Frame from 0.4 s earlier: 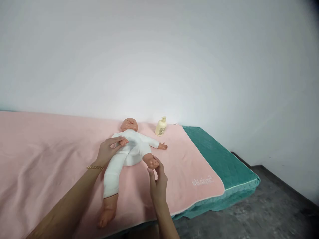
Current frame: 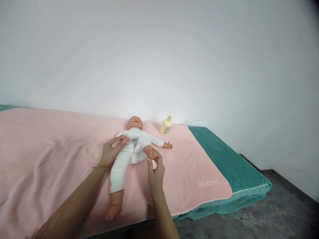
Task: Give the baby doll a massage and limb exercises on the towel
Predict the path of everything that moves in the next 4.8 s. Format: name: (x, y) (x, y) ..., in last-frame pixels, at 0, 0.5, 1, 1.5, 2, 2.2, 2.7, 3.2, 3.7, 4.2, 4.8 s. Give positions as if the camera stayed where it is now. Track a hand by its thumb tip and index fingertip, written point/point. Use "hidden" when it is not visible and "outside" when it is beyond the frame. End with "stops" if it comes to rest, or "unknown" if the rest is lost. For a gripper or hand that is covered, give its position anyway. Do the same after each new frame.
left hand: (126, 142)/(123, 137) (94, 136)/(94, 135) (92, 137)/(93, 136) (107, 134)/(104, 130) (128, 145)/(128, 140) (126, 143)/(126, 138) (98, 135)/(99, 132) (93, 138)/(95, 136) (105, 134)/(103, 131) (127, 144)/(130, 139) (115, 136)/(114, 131)
right hand: (149, 157)/(153, 149) (156, 191)/(161, 178) (149, 202)/(153, 189) (154, 185)/(160, 173) (151, 154)/(154, 147) (153, 159)/(157, 152) (155, 189)/(161, 174) (151, 205)/(157, 190) (160, 193)/(165, 180) (154, 160)/(157, 151) (159, 183)/(163, 172)

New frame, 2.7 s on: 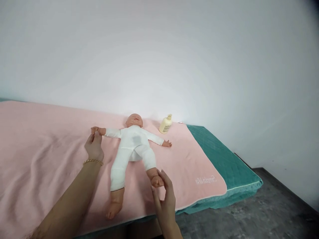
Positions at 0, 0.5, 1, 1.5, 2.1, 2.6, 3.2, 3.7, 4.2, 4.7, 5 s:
left hand: (98, 131)/(98, 129) (93, 135)/(94, 133) (105, 131)/(103, 127) (127, 142)/(130, 137) (115, 133)/(114, 128) (92, 134)/(97, 132) (105, 129)/(108, 126) (127, 144)/(129, 137) (109, 131)/(110, 128) (91, 132)/(98, 131) (99, 130)/(101, 127)
right hand: (155, 186)/(161, 172) (151, 201)/(157, 188) (160, 191)/(164, 178) (155, 158)/(157, 150) (159, 181)/(164, 170) (154, 201)/(158, 191) (159, 186)/(165, 176) (152, 158)/(157, 151) (155, 179)/(161, 168) (147, 203)/(150, 189) (150, 197)/(153, 184)

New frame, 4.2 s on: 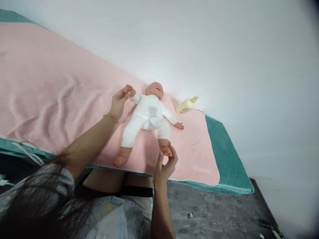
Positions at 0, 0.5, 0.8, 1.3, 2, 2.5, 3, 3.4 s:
left hand: (130, 92)/(130, 89) (111, 88)/(117, 89) (119, 87)/(122, 86) (145, 109)/(147, 104) (135, 97)/(135, 92) (113, 92)/(116, 92) (118, 89)/(120, 90) (143, 108)/(144, 102)
right hand: (162, 153)/(170, 146) (148, 166)/(154, 158) (152, 163)/(158, 155) (161, 138)/(166, 132) (158, 157)/(162, 150) (150, 166)/(153, 160) (153, 160)/(156, 154) (162, 138)/(169, 132)

